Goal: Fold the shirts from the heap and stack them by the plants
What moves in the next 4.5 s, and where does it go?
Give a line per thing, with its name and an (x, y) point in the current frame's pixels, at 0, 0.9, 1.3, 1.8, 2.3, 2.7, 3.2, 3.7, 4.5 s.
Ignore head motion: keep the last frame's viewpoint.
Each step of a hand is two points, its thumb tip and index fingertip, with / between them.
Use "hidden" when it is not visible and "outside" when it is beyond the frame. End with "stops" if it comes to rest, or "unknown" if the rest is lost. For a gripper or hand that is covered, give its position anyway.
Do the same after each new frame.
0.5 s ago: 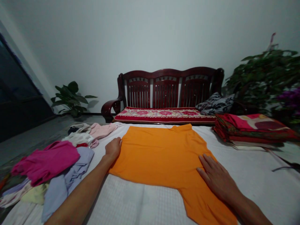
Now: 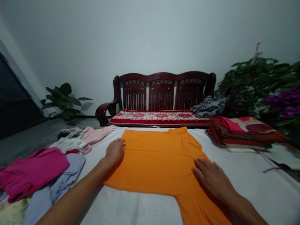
left hand: (123, 144)/(124, 141) (128, 136)/(126, 133) (146, 137)/(145, 133) (134, 134)/(131, 129) stops
right hand: (195, 168)/(193, 161) (192, 150)/(190, 144) (182, 140)/(181, 136) (188, 135)/(187, 135) (184, 128)/(183, 126) (188, 128)/(185, 124) (175, 125)/(172, 124) (173, 129)/(171, 129) (178, 139)/(179, 133)

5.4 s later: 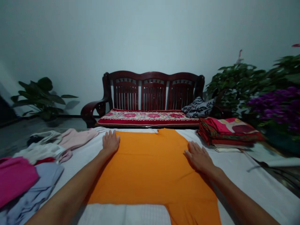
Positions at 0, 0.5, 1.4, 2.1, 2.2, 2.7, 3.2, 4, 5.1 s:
orange T-shirt: (151, 164) (151, 164) (147, 170) (146, 174) (146, 174) (146, 174) (149, 168) (148, 170) (152, 171)
left hand: (119, 136)/(115, 131) (126, 162)/(125, 151) (98, 155)/(98, 157) (101, 155)/(103, 150) (109, 153)/(112, 150) (130, 148)/(130, 145) (129, 151)/(131, 145) (128, 153)/(129, 145) (106, 193)/(115, 176)
right hand: (186, 152)/(187, 144) (173, 168)/(172, 156) (176, 165)/(175, 155) (176, 165)/(175, 160) (169, 168)/(168, 170) (135, 181)/(133, 181) (135, 188)/(133, 188) (122, 201)/(121, 203) (175, 203)/(168, 204)

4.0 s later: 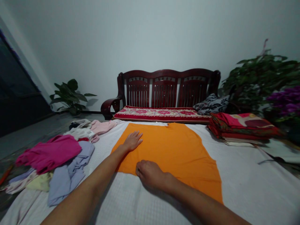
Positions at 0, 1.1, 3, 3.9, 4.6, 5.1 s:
orange T-shirt: (160, 148) (163, 151) (157, 154) (161, 159) (160, 161) (160, 162)
left hand: (142, 140)/(142, 134) (127, 166)/(132, 156) (131, 123)/(129, 124) (115, 148)/(113, 147) (116, 144)/(114, 145) (123, 143)/(121, 141)
right hand: (139, 171)/(138, 173) (182, 177)/(176, 177) unknown

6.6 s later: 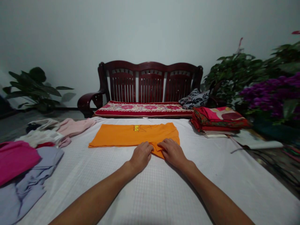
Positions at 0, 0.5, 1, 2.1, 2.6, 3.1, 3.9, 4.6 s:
left hand: (149, 152)/(153, 151) (155, 146)/(157, 142) (144, 133)/(144, 132) (175, 159)/(175, 161) (181, 165)/(182, 166) (165, 170)/(169, 162) (144, 138)/(143, 130) (153, 147)/(152, 150)
right hand: (164, 149)/(158, 146) (160, 145)/(159, 148) (180, 138)/(178, 135) (178, 130)/(180, 135) (178, 131)/(180, 131) (179, 130)/(182, 132) (162, 146)/(160, 148) (181, 156)/(178, 155)

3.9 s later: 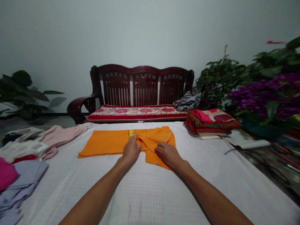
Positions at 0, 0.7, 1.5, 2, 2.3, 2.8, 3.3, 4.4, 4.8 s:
left hand: (139, 143)/(138, 135) (149, 153)/(148, 156) (172, 169)/(173, 166) (175, 164)/(176, 166) (178, 167)/(180, 167) (178, 168)/(181, 168) (177, 169)/(181, 169) (173, 160)/(174, 150) (175, 160)/(175, 150)
right hand: (158, 151)/(156, 153) (178, 161)/(174, 160) (177, 136)/(174, 135) (171, 136)/(170, 137) (174, 135)/(173, 136) unknown

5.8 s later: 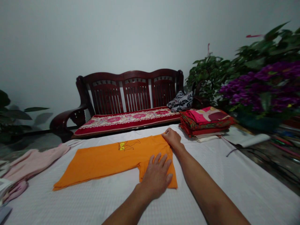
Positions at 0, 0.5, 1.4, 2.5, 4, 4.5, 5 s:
right hand: (164, 134)/(166, 134) (163, 137)/(161, 132) (175, 133)/(173, 134) (168, 139)/(170, 140) (138, 166)/(138, 161) (140, 166)/(137, 164) (136, 169)/(136, 168)

